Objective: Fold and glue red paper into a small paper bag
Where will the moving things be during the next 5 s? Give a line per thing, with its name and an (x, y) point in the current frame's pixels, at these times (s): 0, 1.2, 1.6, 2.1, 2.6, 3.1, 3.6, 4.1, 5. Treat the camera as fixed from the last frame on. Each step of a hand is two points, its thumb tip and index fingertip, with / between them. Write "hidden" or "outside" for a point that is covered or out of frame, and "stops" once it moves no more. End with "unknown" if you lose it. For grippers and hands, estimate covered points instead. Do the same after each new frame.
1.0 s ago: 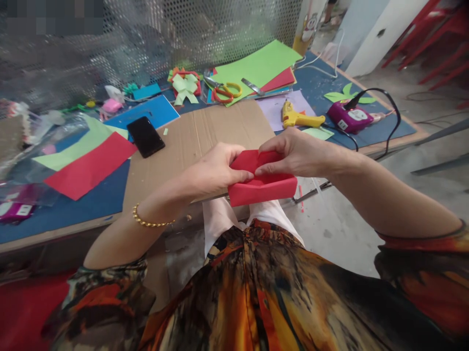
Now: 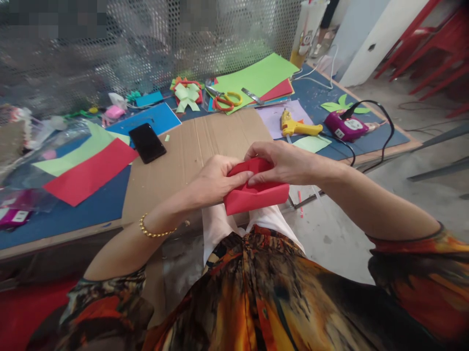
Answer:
folded red paper bag: (256, 188) (250, 182) (249, 185) (248, 182) (248, 180) (249, 182) (250, 186) (251, 192) (252, 192)
left hand: (258, 176)/(246, 186) (252, 169)/(247, 177) (252, 171)/(247, 178) (253, 165)/(245, 176) (246, 165)/(246, 172) (249, 168)/(241, 182) (251, 172)/(241, 188) (249, 176)/(239, 184) (249, 191)/(244, 195)
right hand: (245, 181)/(247, 169) (247, 167)/(276, 176) (250, 155)/(260, 172) (254, 157)/(269, 175) (250, 170)/(256, 175) (261, 175)/(263, 183) (253, 181)/(265, 182) (242, 191)/(260, 186) (241, 193)/(259, 192)

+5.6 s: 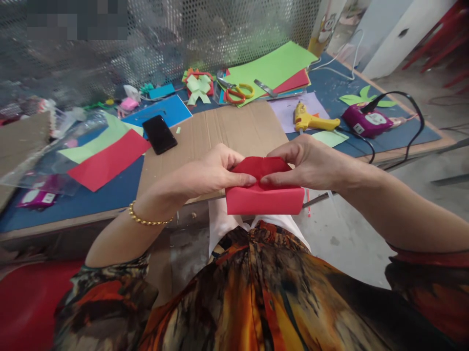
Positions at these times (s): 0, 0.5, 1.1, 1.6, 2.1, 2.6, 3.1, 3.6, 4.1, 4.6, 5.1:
folded red paper bag: (264, 187) (264, 185) (264, 185) (264, 184) (263, 183) (265, 181) (265, 182) (264, 178) stops
left hand: (256, 183)/(250, 191) (253, 180)/(247, 188) (255, 182)/(245, 190) (252, 182)/(246, 189) (253, 180)/(243, 188) (254, 175)/(252, 182) (247, 177)/(240, 183) (255, 174)/(252, 169) (254, 170)/(244, 162) (258, 169)/(253, 164) (260, 174)/(257, 171)
right hand: (255, 185)/(271, 188) (248, 179)/(269, 180) (252, 176)/(275, 177) (252, 184)/(265, 173) (247, 180)/(264, 175) (251, 172)/(271, 170) (251, 171)/(270, 172) (251, 170)/(262, 164) (251, 166)/(266, 162) (248, 161)/(268, 162) (246, 153)/(264, 162)

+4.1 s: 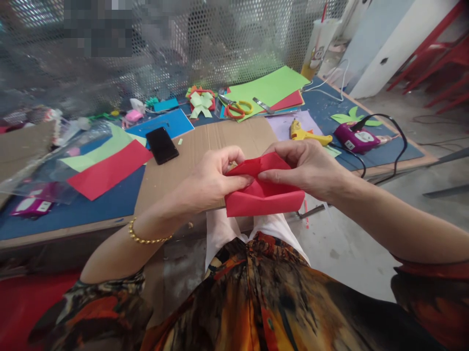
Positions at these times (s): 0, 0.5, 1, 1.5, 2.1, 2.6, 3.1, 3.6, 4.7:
folded red paper bag: (264, 187) (263, 187) (265, 189) (264, 189) (264, 200) (260, 193) (262, 191) (261, 189) (260, 196)
left hand: (254, 184)/(244, 176) (258, 183)/(254, 178) (260, 188)/(257, 184) (270, 184)/(262, 184) (261, 190)/(257, 196) (268, 189)/(259, 187) (273, 187)/(260, 186) (273, 182)/(258, 186) (259, 193)/(257, 194)
right hand: (252, 180)/(265, 176) (248, 176)/(267, 176) (247, 168)/(263, 176) (247, 170)/(258, 177) (241, 179)/(270, 184) (260, 183)/(281, 183) (271, 153)/(284, 178) (259, 189)/(266, 187) (254, 197)/(266, 195)

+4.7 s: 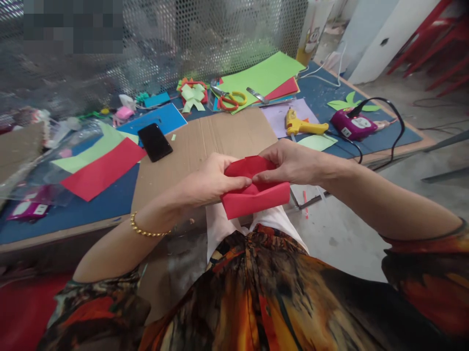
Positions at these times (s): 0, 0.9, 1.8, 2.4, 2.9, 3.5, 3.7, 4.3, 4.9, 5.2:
folded red paper bag: (254, 188) (236, 157) (256, 207) (260, 208) (260, 207) (260, 206) (259, 205) (254, 198) (252, 195) (251, 194)
left hand: (253, 185)/(251, 186) (238, 152)/(232, 148) (254, 205)/(251, 204) (261, 209)/(256, 204) (259, 207)/(253, 204) (262, 206)/(255, 202) (263, 202)/(257, 199) (254, 194)/(249, 194) (249, 188)/(245, 198) (245, 188)/(245, 197)
right hand: (248, 189)/(260, 187) (261, 162)/(248, 150) (259, 191)/(260, 189) (255, 189)/(259, 192) (254, 189)/(260, 190) (253, 188)/(263, 189) (252, 188)/(264, 189) (254, 183)/(260, 186) (265, 177)/(258, 176) (260, 182)/(260, 184)

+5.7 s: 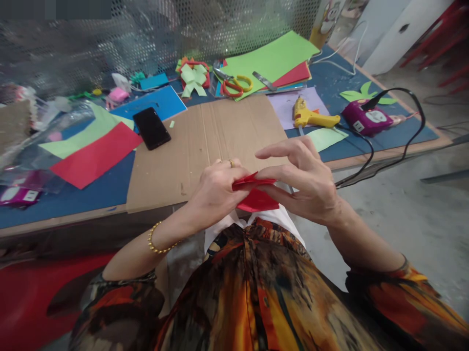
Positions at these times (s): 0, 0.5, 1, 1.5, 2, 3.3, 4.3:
folded red paper bag: (256, 192) (255, 193) (252, 180) (255, 129) hidden (223, 126) (223, 131)
yellow hot glue gun: (309, 116) (309, 116) (309, 116) (309, 116) (309, 116) (292, 69) (270, 91)
left hand: (248, 182)/(249, 190) (250, 186)/(252, 191) (245, 172)/(247, 177) (244, 137)/(264, 134) unknown
right hand: (257, 180)/(251, 180) (257, 183)/(253, 186) (323, 144)/(322, 146) (324, 137)/(324, 138) (320, 131)/(317, 132) (291, 85)/(283, 96) (274, 112)/(265, 121)

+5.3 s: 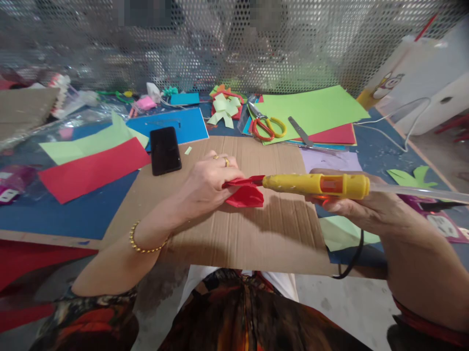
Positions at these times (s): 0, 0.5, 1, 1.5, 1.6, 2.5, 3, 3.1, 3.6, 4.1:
folded red paper bag: (245, 192) (245, 192) (246, 192) (251, 197) (250, 196) (255, 213) (254, 216) (253, 217) (250, 221) (248, 221)
yellow hot glue gun: (319, 186) (329, 191) (360, 146) (339, 177) (337, 181) (344, 195) stops
left hand: (249, 178)/(240, 190) (250, 179)/(240, 189) (246, 178)/(240, 186) (251, 182)/(249, 190) (250, 183)/(249, 190) (251, 199)/(243, 214) (253, 203)/(243, 215) (252, 204)/(243, 216) (253, 216)/(249, 223) (247, 215)/(239, 221)
right hand: (323, 209)/(309, 208) (329, 213)/(331, 215) (341, 161)/(345, 167) (336, 186)/(339, 181) (332, 186)/(340, 178) (258, 196)/(262, 201) (256, 196)/(265, 204) (255, 196)/(265, 205) (244, 205)/(259, 208) (247, 204)/(257, 211)

